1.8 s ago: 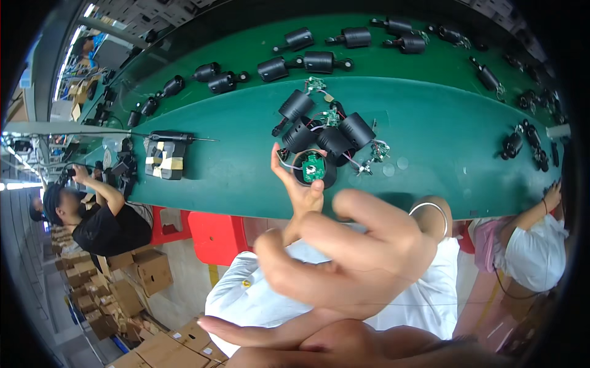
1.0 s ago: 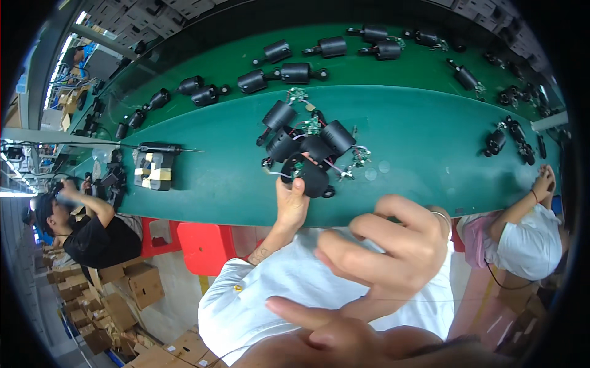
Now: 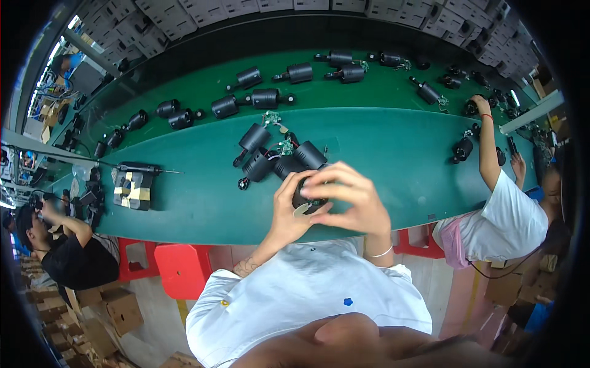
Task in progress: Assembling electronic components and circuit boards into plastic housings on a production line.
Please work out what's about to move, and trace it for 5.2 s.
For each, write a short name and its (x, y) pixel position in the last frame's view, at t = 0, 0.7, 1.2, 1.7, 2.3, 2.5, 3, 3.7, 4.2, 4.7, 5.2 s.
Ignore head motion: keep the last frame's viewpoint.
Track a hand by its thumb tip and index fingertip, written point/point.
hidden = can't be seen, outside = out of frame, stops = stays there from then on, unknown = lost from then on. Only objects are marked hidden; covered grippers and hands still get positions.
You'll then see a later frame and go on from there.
black cylindrical housing with circuit board: (308, 195) (322, 175) (324, 181) (327, 182) (333, 177) (334, 177) (336, 174) (343, 178) (344, 179) (340, 181) (339, 182)
left hand: (326, 205)/(318, 176) (340, 182)/(326, 152) (343, 193)/(330, 164) (343, 189)/(335, 164) (341, 179)/(338, 159) (340, 179)/(338, 161) (340, 182)/(337, 158) (345, 191)/(347, 161) (355, 192)/(354, 163) (346, 189)/(345, 160) (344, 189)/(343, 165)
right hand: (315, 213)/(309, 195) (333, 184)/(341, 174) (321, 193)/(318, 185) (322, 192)/(318, 186) (323, 187)/(331, 146) (324, 187)/(332, 146) (326, 184)/(336, 141) (334, 183)/(335, 145) (334, 184)/(338, 146) (332, 193)/(332, 153) (330, 198)/(327, 156)

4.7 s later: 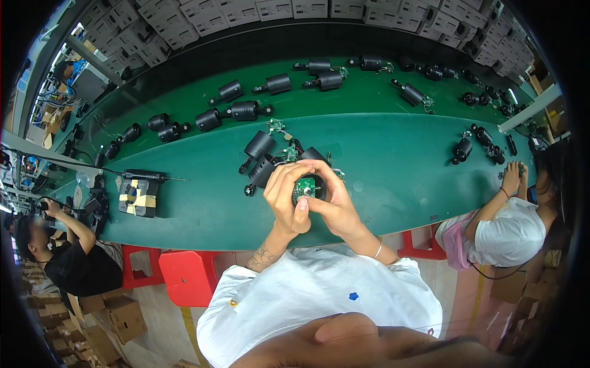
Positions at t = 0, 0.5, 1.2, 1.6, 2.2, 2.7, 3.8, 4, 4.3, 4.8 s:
black cylindrical housing with circuit board: (309, 190) (313, 191) (352, 163) (403, 102) (379, 102) stops
black cylindrical housing with circuit board: (319, 67) (319, 67) (319, 67) (319, 67) (315, 65) (332, 123) (348, 130) stops
black cylindrical housing with circuit board: (412, 95) (412, 95) (412, 95) (412, 95) (412, 95) (412, 95) (365, 142) (357, 149) (349, 146) (349, 146)
left hand: (312, 198)/(313, 169) (311, 197)/(312, 174) (317, 180)/(313, 150) (345, 175)/(336, 151) (350, 180)/(347, 162) (352, 184)/(349, 167) (353, 186)/(353, 171) (356, 184)/(355, 170) (355, 187)/(354, 171) (348, 185)/(347, 167)
right hand: (301, 202)/(301, 162) (299, 207)/(296, 165) (319, 172)/(318, 137) (376, 104)/(381, 93) (315, 73)/(317, 58) (329, 138)/(331, 116) (363, 159)/(375, 138) (360, 165)/(369, 138) (363, 126)/(360, 108) (365, 76)/(365, 58)

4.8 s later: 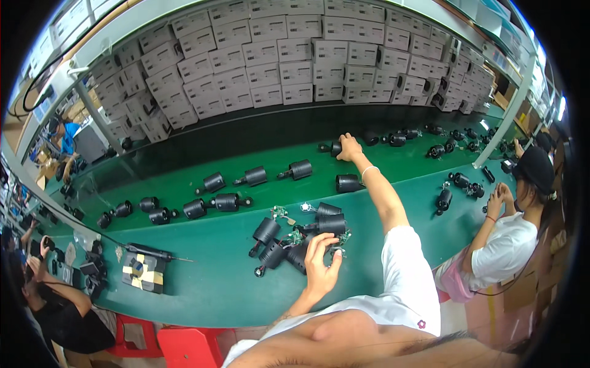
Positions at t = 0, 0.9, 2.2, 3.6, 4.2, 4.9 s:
black cylindrical housing with circuit board: (338, 148) (343, 273) (350, 285) (354, 274) (368, 272) (373, 270)
left hand: (340, 254)/(337, 240) (338, 286)/(357, 254) (347, 306)/(358, 270) (338, 305)/(351, 260) (359, 301)/(359, 250) (368, 300)/(364, 245)
right hand: (343, 158)/(341, 141) (372, 247)/(375, 223) (357, 246)/(374, 249) (362, 245)/(367, 250) (371, 245)/(373, 252) (368, 247)/(367, 251)

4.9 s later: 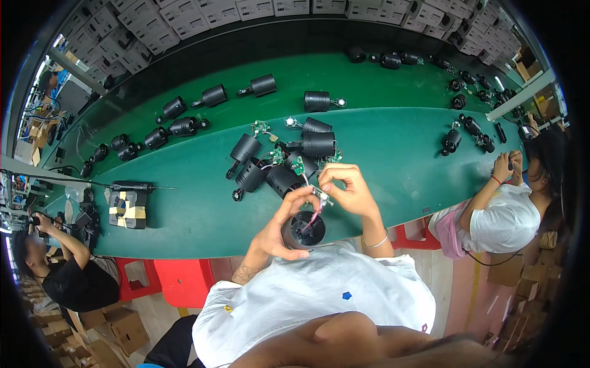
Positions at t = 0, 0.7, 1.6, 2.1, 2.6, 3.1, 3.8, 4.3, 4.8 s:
black cylindrical housing with circuit board: (304, 230) (310, 217) (314, 204) (327, 228) (323, 214) (332, 211) (332, 203) (334, 202) (340, 201)
left hand: (309, 257)/(314, 186) (322, 236)/(302, 176) (334, 214)/(319, 185) (337, 253)/(344, 220) (338, 231)/(332, 189) (346, 222)/(320, 167) (350, 210)/(334, 180) (351, 211)/(340, 183) unknown
right hand: (320, 188)/(320, 193) (319, 182)/(314, 173) (334, 183)/(344, 186) (321, 189)/(328, 189) (337, 185)/(335, 180) (340, 184)/(342, 181) (341, 199)/(339, 199) (344, 200)/(338, 201) (349, 204)/(344, 204)

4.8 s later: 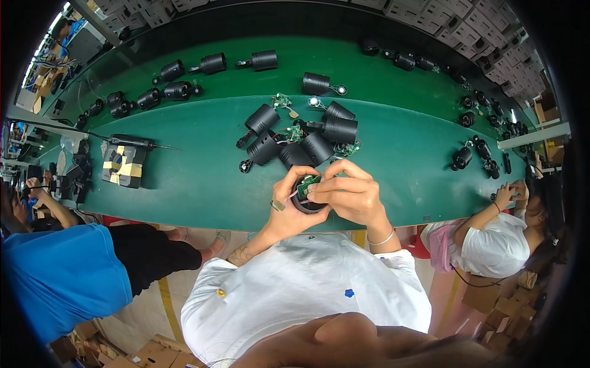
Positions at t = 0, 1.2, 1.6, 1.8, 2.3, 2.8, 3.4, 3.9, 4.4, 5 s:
black cylindrical housing with circuit board: (310, 193) (320, 188) (326, 189) (329, 189) (340, 191) (334, 193) (332, 193) (328, 194) (326, 190) (325, 196)
right hand: (320, 198)/(314, 197) (340, 176)/(343, 174) (340, 186)/(338, 186) (344, 192)/(341, 191) (347, 188)/(341, 186) (347, 194)/(341, 191) (346, 199)/(340, 201) (337, 197)/(332, 195) (333, 194)/(330, 192) (331, 197)/(335, 186)

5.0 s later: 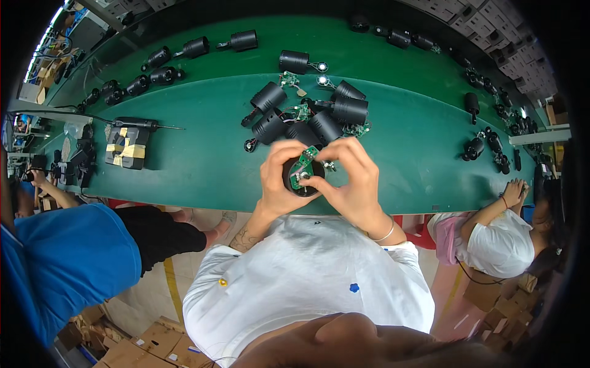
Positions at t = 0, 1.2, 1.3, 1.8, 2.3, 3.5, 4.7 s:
black cylindrical housing with circuit board: (303, 176) (319, 157) (320, 158) (307, 157) (314, 174) (304, 172) (307, 171)
left hand: (321, 175)/(304, 152) (322, 169)/(311, 119) (320, 168)/(311, 119) (322, 170)/(309, 130) (331, 182)/(316, 153) (321, 167)/(300, 150) (321, 170)/(306, 148)
right hand: (309, 177)/(312, 165) (327, 150)/(330, 135) (327, 146)/(331, 135) (318, 157)/(321, 147) (314, 176)/(317, 168) (298, 180)/(301, 161) (304, 184)/(312, 131)

